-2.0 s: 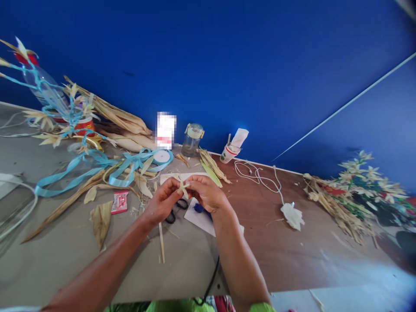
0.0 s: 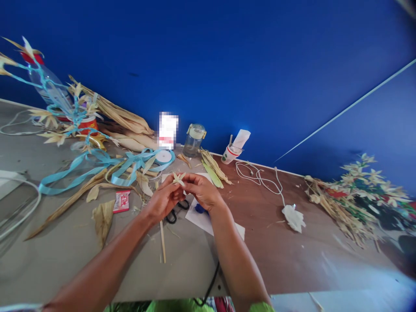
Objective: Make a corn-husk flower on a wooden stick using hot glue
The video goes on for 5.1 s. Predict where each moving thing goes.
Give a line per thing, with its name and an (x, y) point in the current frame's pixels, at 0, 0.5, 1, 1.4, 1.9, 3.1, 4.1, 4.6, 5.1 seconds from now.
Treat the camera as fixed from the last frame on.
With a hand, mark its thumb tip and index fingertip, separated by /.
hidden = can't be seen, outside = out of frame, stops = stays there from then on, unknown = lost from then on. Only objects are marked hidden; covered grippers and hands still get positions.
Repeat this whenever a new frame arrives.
small pale corn-husk flower: (179, 180) (179, 181) (180, 178) (188, 171) (183, 174) (183, 177) (179, 177) stops
left hand: (182, 184)/(183, 176) (181, 185)/(186, 177) (180, 183)/(185, 177) (180, 177)/(183, 176) (175, 175)/(175, 175) (183, 182)/(181, 185) (182, 182)/(180, 177) (177, 180)/(176, 177) (174, 176)/(170, 176)
right hand: (181, 185)/(181, 183) (178, 185)/(180, 186) (180, 181)/(183, 183) (187, 174)/(190, 176) (183, 176)/(188, 177) (187, 171)/(188, 177) (182, 177)/(183, 185) (180, 178)/(182, 182) (186, 174)/(189, 180)

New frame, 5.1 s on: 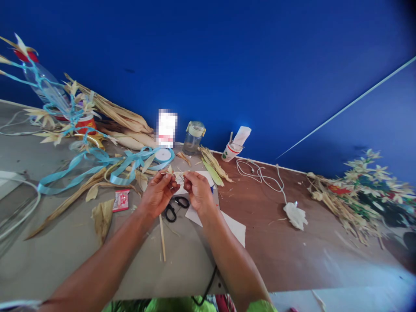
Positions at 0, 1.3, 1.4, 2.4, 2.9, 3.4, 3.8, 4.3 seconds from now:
right hand: (185, 172)/(188, 178) (179, 178)/(178, 184) (177, 179)/(176, 185) (176, 181)/(174, 186) (176, 181)/(174, 187) (173, 185)/(168, 187) (171, 187)/(165, 188) (177, 180)/(173, 183)

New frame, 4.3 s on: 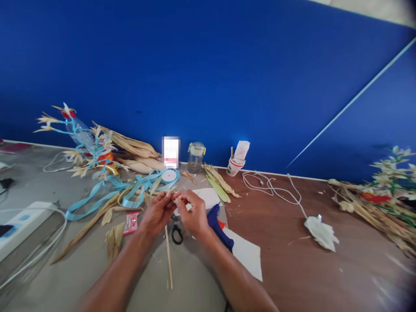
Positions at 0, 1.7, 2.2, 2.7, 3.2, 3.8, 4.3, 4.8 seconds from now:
small pale corn-husk flower: (174, 194) (180, 200) (179, 199) (178, 196) (180, 197) (177, 196) stops
left hand: (174, 194)/(170, 195) (181, 202)/(181, 206) (177, 200)/(178, 205) (177, 197)/(176, 200) (178, 197)/(177, 201) (183, 200)/(181, 201) (181, 198)/(179, 200) (181, 197)/(177, 199)
right hand: (179, 200)/(175, 202) (181, 196)/(187, 198) (185, 194)/(189, 197) (196, 188)/(196, 189) (191, 194)/(187, 190) (186, 203)/(185, 191) (181, 206)/(181, 196) (183, 202)/(184, 205)

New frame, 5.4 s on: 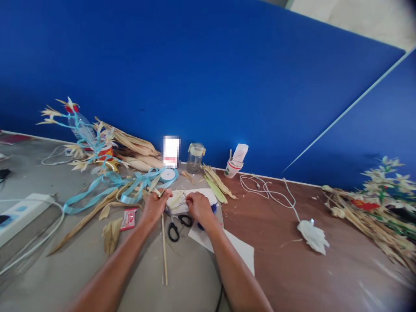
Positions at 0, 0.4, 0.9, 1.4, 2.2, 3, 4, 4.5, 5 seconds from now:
small pale corn-husk flower: (161, 192) (164, 195) (167, 197) (173, 200) stops
left hand: (171, 191)/(171, 198) (175, 194)/(175, 198) (178, 198)/(177, 202) (183, 206)/(179, 208) (176, 193)/(171, 198) (180, 195)/(176, 199) (176, 192)/(171, 198) (178, 195)/(175, 200) (179, 196)/(177, 199)
right hand: (188, 201)/(185, 201) (178, 206)/(177, 206) (183, 201)/(177, 197) (186, 200)/(181, 183) (176, 202)/(177, 203) (179, 197)/(176, 199) (183, 199)/(179, 200) stops

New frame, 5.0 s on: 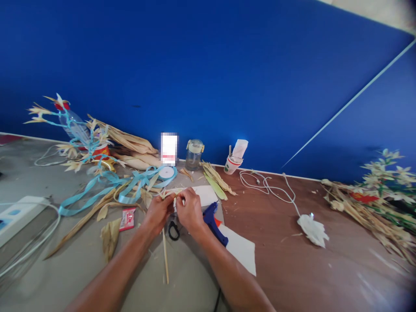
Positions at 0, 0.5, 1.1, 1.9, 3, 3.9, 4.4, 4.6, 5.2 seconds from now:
blue hot glue gun: (213, 220) (213, 220) (213, 220) (201, 221) (213, 215) (198, 221) stops
left hand: (178, 195)/(176, 198) (177, 194)/(173, 199) (169, 190)/(164, 195) (176, 192)/(174, 199) (176, 193)/(175, 200) (180, 195)/(178, 201) (180, 197)/(180, 205) (181, 198)/(181, 206) (182, 199)/(181, 209)
right hand: (181, 198)/(177, 201) (181, 199)/(177, 201) (186, 192)/(185, 198) (200, 213)/(203, 209) (221, 215)/(217, 213) (192, 234)/(193, 228) (193, 233)/(194, 229) (193, 233)/(195, 231) (193, 233)/(196, 233)

